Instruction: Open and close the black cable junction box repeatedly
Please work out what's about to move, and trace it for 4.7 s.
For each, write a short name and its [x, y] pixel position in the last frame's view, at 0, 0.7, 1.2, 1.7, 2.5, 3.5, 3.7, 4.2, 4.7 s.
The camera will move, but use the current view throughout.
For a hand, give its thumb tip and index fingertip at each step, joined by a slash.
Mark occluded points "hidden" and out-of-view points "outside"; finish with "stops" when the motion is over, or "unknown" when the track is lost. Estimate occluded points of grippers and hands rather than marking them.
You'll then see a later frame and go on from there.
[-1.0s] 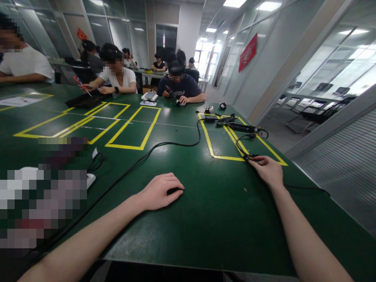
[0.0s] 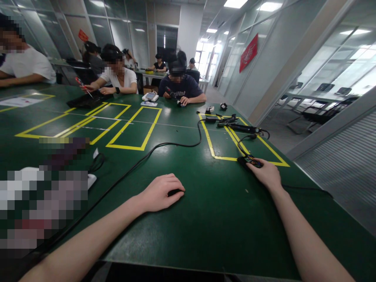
circuit board with black power cable: [253, 162] [191, 196] [190, 190] [189, 189] [188, 187] [190, 193] [189, 187] [191, 190] [189, 187]
black junction box base: [243, 162] [197, 205] [197, 205] [197, 205] [197, 205] [197, 205] [195, 191] [196, 193] [193, 190]
left hand: [184, 193]/[185, 195] [187, 204]/[190, 190] [187, 198]/[190, 180] [180, 187]/[182, 188] [178, 187]/[177, 187] [179, 193]/[177, 196] [178, 186]/[176, 188] [180, 189]/[180, 191] [179, 185]/[180, 186]
right hand: [246, 163]/[249, 161] [191, 204]/[185, 194] [189, 194]/[186, 178] [192, 194]/[185, 183] [205, 189]/[202, 184] [202, 196]/[212, 197] [201, 188]/[205, 192] [202, 188]/[208, 198] [201, 185]/[200, 189]

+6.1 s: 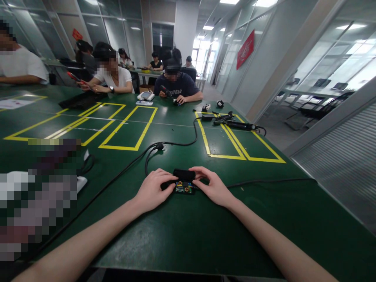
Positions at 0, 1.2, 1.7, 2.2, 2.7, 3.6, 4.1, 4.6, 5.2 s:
circuit board with black power cable: [184, 187] [182, 188] [183, 194] [184, 191] [185, 190] [214, 158] [246, 152] [249, 157] [247, 157]
black junction box lid: [184, 175] [181, 183] [183, 190] [183, 190] [185, 189] [215, 156] [246, 151] [250, 155] [252, 153]
black junction box base: [184, 192] [181, 191] [183, 196] [183, 194] [185, 194] [213, 160] [245, 154] [248, 159] [246, 159]
left hand: [173, 184]/[178, 181] [169, 189]/[171, 187] [175, 199]/[182, 190] [181, 196]/[184, 186] [182, 196]/[183, 187] [177, 186]/[185, 175] [179, 196]/[184, 193] [180, 197]/[183, 196] [180, 197]/[183, 197]
right hand: [193, 182]/[187, 172] [193, 193]/[193, 189] [190, 199]/[188, 191] [187, 197]/[182, 188] [185, 199]/[183, 189] [217, 164]/[222, 162] [242, 154]/[248, 156] [244, 158]/[249, 157] [254, 154]/[254, 154]

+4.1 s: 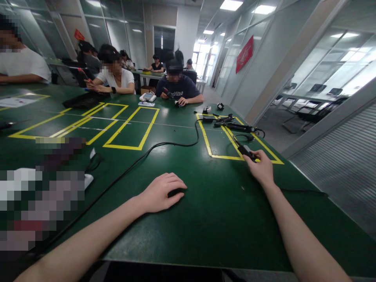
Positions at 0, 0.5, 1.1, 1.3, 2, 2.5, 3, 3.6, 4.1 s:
circuit board with black power cable: [247, 154] [250, 158] [247, 158] [247, 158] [257, 157] [246, 159] [185, 201] [181, 199] [181, 194]
black junction box lid: [247, 152] [250, 157] [252, 155] [255, 156] hidden hidden [175, 195] [183, 180] [181, 176]
black junction box base: [246, 155] [248, 160] [246, 160] [246, 160] [247, 158] [236, 158] [186, 197] stops
left hand: [183, 194]/[187, 192] [183, 195]/[187, 194] [184, 195]/[186, 196] [183, 195]/[186, 196] [183, 195]/[185, 197] [184, 196]/[185, 198] [186, 201]/[188, 191] [189, 216]/[192, 180] [183, 201]/[187, 177]
right hand: [243, 156]/[249, 157] [244, 159]/[250, 158] [254, 156]/[254, 156] [257, 156]/[255, 156] [251, 158]/[261, 148] [239, 161]/[242, 157] [185, 209]/[176, 197] [184, 203]/[175, 195] [184, 205]/[177, 189]

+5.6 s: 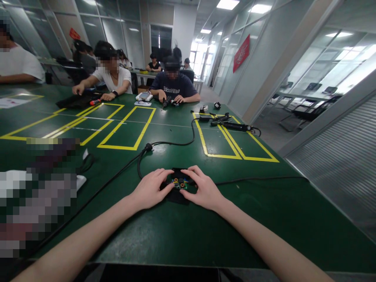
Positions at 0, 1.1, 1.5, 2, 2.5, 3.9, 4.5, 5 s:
circuit board with black power cable: [180, 184] [180, 185] [180, 182] [180, 181] [181, 194] [180, 189] stops
left hand: [172, 182]/[174, 174] [172, 183]/[171, 176] [170, 179]/[164, 182] [167, 172]/[161, 182] [171, 180]/[158, 191] [170, 178]/[161, 189] [171, 180]/[164, 187] [178, 197]/[179, 176]
right hand: [183, 190]/[179, 172] [190, 193]/[181, 175] [195, 182]/[190, 176] [196, 173]/[207, 184] [196, 183]/[210, 191] [192, 184]/[192, 190] [192, 184]/[193, 191] [190, 179]/[187, 170]

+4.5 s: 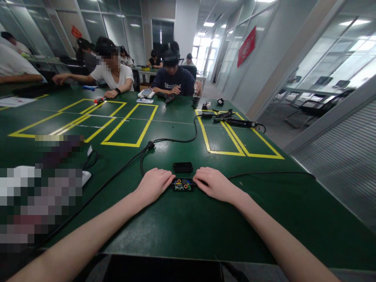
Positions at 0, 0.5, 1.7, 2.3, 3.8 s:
black junction box lid: [183, 168] [184, 169] [184, 183] [185, 183] [182, 183]
left hand: [174, 176]/[167, 183] [181, 193]/[181, 173] [180, 191]/[182, 183] [180, 192]/[179, 185] [185, 185]/[181, 184]
right hand: [195, 181]/[196, 187] [193, 175]/[190, 166] [193, 190]/[190, 185] [191, 194]/[187, 183] [190, 191]/[182, 182]

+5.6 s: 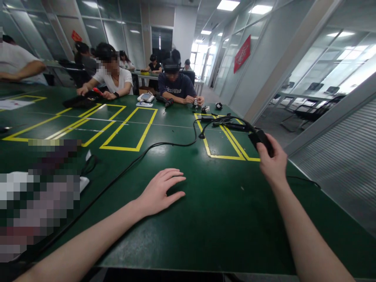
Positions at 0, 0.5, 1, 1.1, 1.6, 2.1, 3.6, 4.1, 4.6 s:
circuit board with black power cable: [262, 143] [258, 157] [256, 157] [257, 157] [254, 160] [259, 158] [252, 159] [266, 158] hidden
black junction box lid: [263, 141] [258, 155] [256, 156] [259, 156] [260, 159] hidden hidden hidden hidden
black junction box base: [259, 144] [257, 159] [255, 160] [255, 159] [253, 163] [254, 160] [250, 161] [252, 160] hidden
left hand: [182, 192]/[186, 180] [184, 195]/[185, 189] [183, 195]/[186, 191] [183, 195]/[186, 191] [183, 196]/[186, 193] stops
right hand: [252, 145]/[254, 134] [251, 156]/[258, 154] [249, 159]/[255, 154] [253, 157]/[257, 155] [265, 157]/[262, 157] [252, 157]/[261, 153] [250, 161]/[252, 159] [257, 159]/[261, 155] unknown

